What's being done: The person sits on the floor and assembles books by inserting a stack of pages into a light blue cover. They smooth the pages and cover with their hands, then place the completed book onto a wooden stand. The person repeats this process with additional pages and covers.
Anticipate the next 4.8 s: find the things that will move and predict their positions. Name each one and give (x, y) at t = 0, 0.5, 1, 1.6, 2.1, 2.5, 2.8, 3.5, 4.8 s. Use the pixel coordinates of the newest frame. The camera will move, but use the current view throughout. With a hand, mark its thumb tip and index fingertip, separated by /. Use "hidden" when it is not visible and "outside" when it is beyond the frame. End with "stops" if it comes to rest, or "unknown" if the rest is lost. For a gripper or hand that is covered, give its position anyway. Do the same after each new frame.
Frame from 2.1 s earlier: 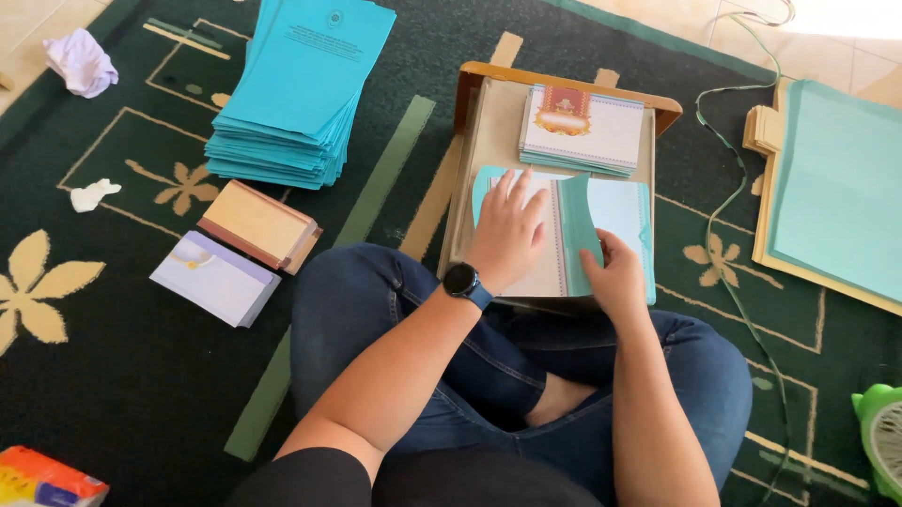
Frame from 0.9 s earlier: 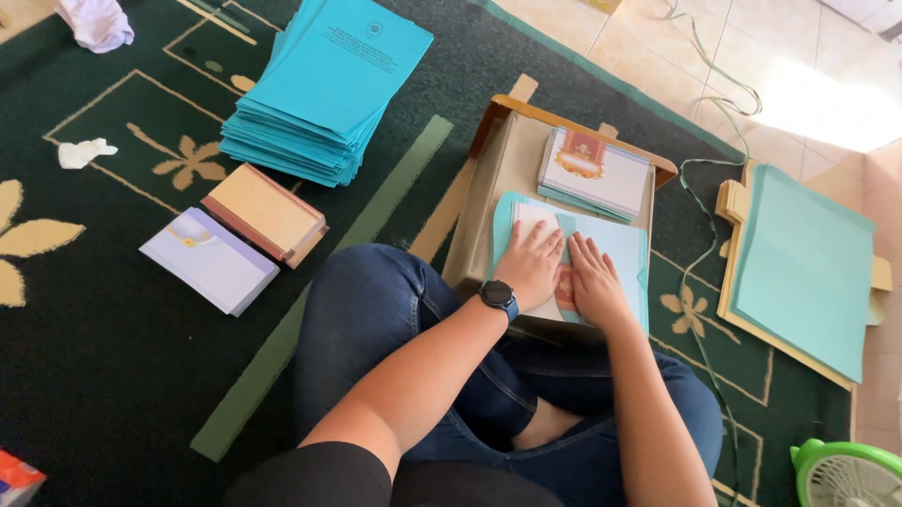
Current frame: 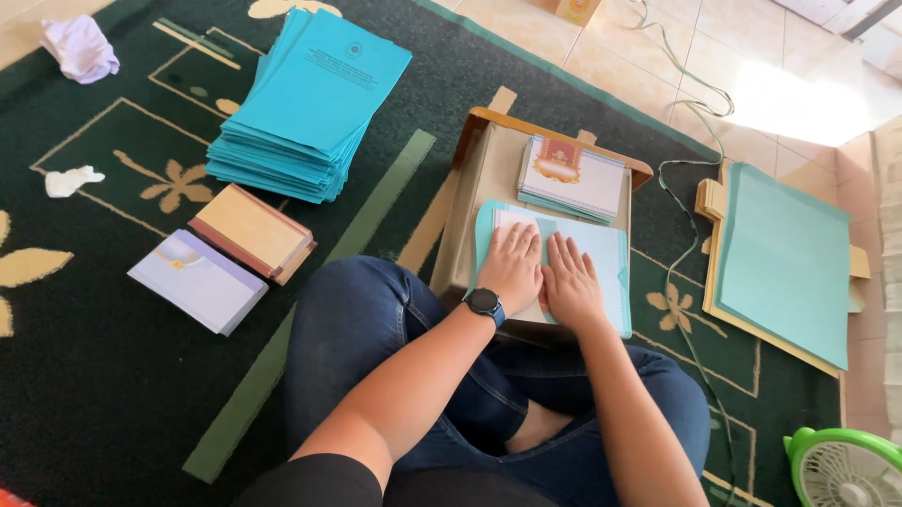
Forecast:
folded white invitation card with red and gold emblem: (530, 265) (530, 263) (536, 265) (536, 261) (528, 260) (525, 261) (527, 265) (524, 262) (602, 247)
left hand: (540, 268)/(539, 236) (538, 268)/(555, 269) (547, 279)/(565, 286) (546, 264)/(551, 274) (545, 268)/(546, 245) (542, 265)/(540, 236) (531, 263)/(521, 229) (523, 265)/(506, 235) (551, 230)/(562, 233)
right hand: (542, 269)/(548, 240) (585, 284)/(574, 265) (592, 280)/(585, 275) (595, 281)/(579, 277) (559, 295)/(569, 274) (543, 261)/(544, 231) (537, 260)/(544, 231) (534, 252)/(543, 224) (605, 282)/(612, 270)

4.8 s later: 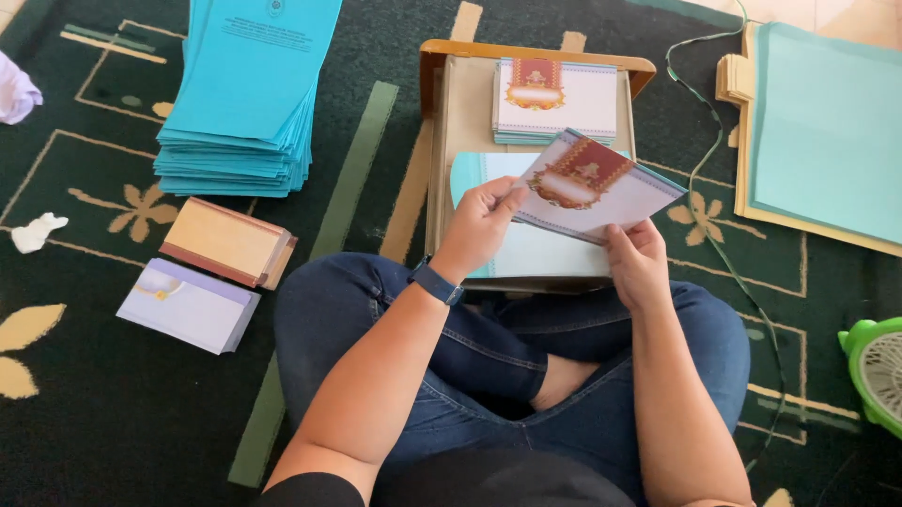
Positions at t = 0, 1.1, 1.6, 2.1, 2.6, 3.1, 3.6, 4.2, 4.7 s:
folded white invitation card with red and gold emblem: (595, 189) (561, 96) hidden hidden hidden hidden hidden hidden hidden
stack of folded white cards with red and gold emblem: (557, 99) (560, 101) (615, 86) (574, 182) (573, 186) (557, 185) (552, 185) (577, 184) (572, 185)
left hand: (526, 188)/(540, 188) (516, 116)/(497, 112) (559, 81)/(559, 56) (524, 187)/(541, 149) (541, 186)/(529, 167) (542, 174)/(537, 161) (542, 176)/(535, 160) (558, 191)/(551, 174) (556, 192)/(554, 165)
right hand: (609, 224)/(615, 208) (600, 93)/(605, 101) (658, 112)/(665, 92) (616, 195)/(636, 158) (613, 196)/(626, 184) (572, 199)/(592, 142) (574, 186)/(571, 185) (573, 207)/(576, 193) (589, 194)/(597, 134)

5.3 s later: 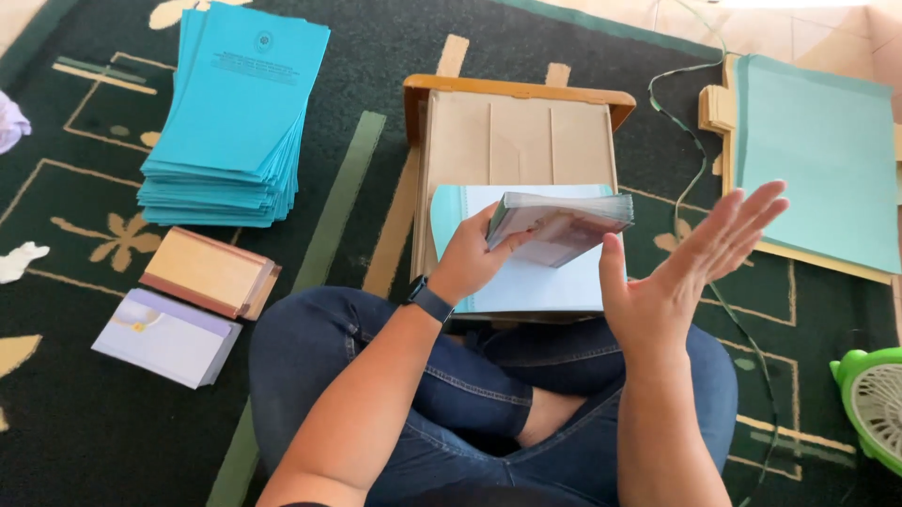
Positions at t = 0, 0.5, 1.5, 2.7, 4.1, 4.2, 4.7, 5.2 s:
stack of folded white cards with red and gold emblem: (558, 225) (559, 226) (553, 250) (526, 131) stops
stack of unfolded light blue sheets with teal edges: (521, 270) (521, 270) (521, 270) (521, 270) (531, 243) (534, 245) (575, 256) (581, 254)
left hand: (531, 233)/(529, 202) (532, 232)/(530, 212) (532, 243)/(524, 233) (491, 135)/(469, 134) (479, 211)/(451, 208) (478, 228)/(457, 219) (492, 233)/(483, 213) (498, 236)/(458, 203)
right hand: (600, 230)/(665, 173) (601, 233)/(637, 181) (595, 263)/(601, 254) (568, 147)/(583, 145) (597, 265)/(622, 257) (598, 265)/(622, 258) (646, 245)/(657, 234) (627, 279)/(649, 242)

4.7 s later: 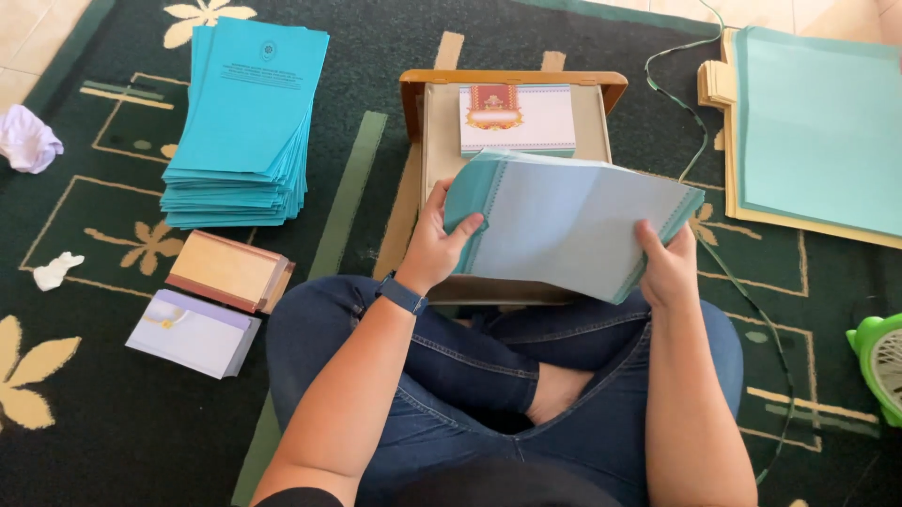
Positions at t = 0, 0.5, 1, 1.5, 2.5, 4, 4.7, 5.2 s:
stack of unfolded light blue sheets with teal edges: (564, 225) (565, 222) (550, 206) (540, 223) (483, 244) stops
folded white invitation card with red and gold emblem: hidden hidden hidden hidden (532, 219) (515, 229) stops
left hand: (484, 209)/(475, 190) (489, 211)/(451, 182) (485, 206)/(472, 190) (452, 204)/(426, 176) (539, 221)/(550, 221) (518, 232)/(519, 204) (506, 227)/(509, 199) (504, 227)/(513, 198)
right hand: (640, 217)/(650, 206) (624, 252)/(643, 215) (614, 235)/(621, 222) (602, 240)/(613, 238) (568, 257)/(550, 223) (522, 217)/(531, 183) (523, 200)/(536, 165) (541, 265)/(555, 243)

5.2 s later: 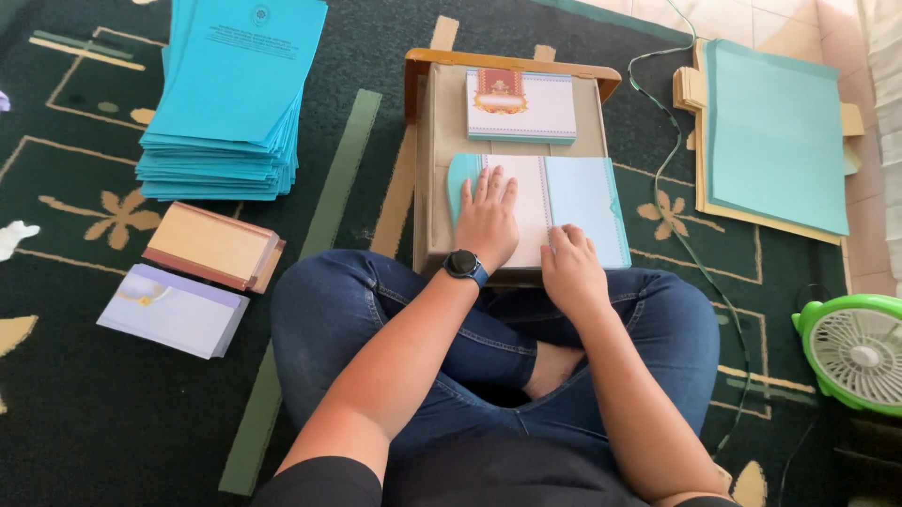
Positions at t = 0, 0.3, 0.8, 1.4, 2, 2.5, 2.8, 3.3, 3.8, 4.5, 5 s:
folded white invitation card with red and gold emblem: (510, 210) (507, 209) (522, 160) (488, 220) (490, 221) (488, 221) (491, 220) (490, 220) (488, 223) (496, 218) (483, 217)
left hand: (506, 209)/(514, 182) (506, 213)/(514, 168) (497, 169)/(478, 177) (512, 202)/(502, 162) (508, 217)/(502, 187) (505, 213)/(498, 185) (502, 213)/(497, 186) (504, 213)/(497, 185) (501, 212)/(496, 181) (523, 220)/(531, 223) (526, 216)/(525, 219)
right hand: (540, 247)/(551, 227) (546, 236)/(563, 200) (576, 215)/(618, 175) (529, 237)/(531, 220) (534, 231)/(509, 199) (539, 247)/(518, 216) (517, 200)/(495, 168) (538, 240)/(513, 210) (532, 230)/(517, 195) (564, 208)/(562, 195) (525, 233)/(519, 225)

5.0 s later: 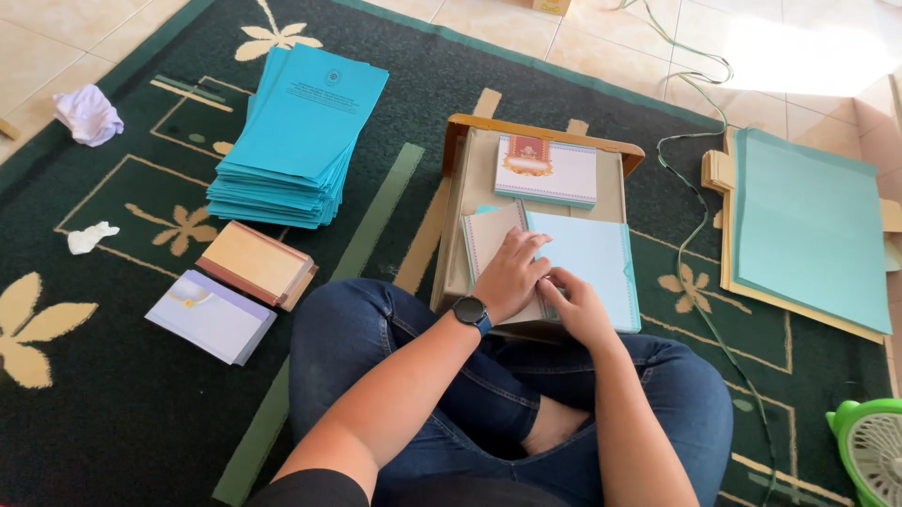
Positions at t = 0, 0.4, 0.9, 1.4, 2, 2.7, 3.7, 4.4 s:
folded white invitation card with red and gold emblem: (502, 263) (500, 268) (504, 269) (506, 269) (508, 264) (571, 231) (557, 232) (554, 234)
left hand: (542, 267)/(541, 270) (520, 260)/(516, 235) (514, 260)/(515, 234) (529, 279)/(525, 247) (531, 318)/(527, 291) (531, 255)/(524, 252) (506, 239)/(502, 225) (503, 235)/(500, 220)
right hand: (540, 283)/(536, 276) (541, 288)/(526, 258) (517, 251)/(515, 223) (536, 285)/(530, 258) (575, 264)/(536, 266) (564, 271)/(575, 238) (585, 259)/(589, 255) (595, 263)/(595, 253)

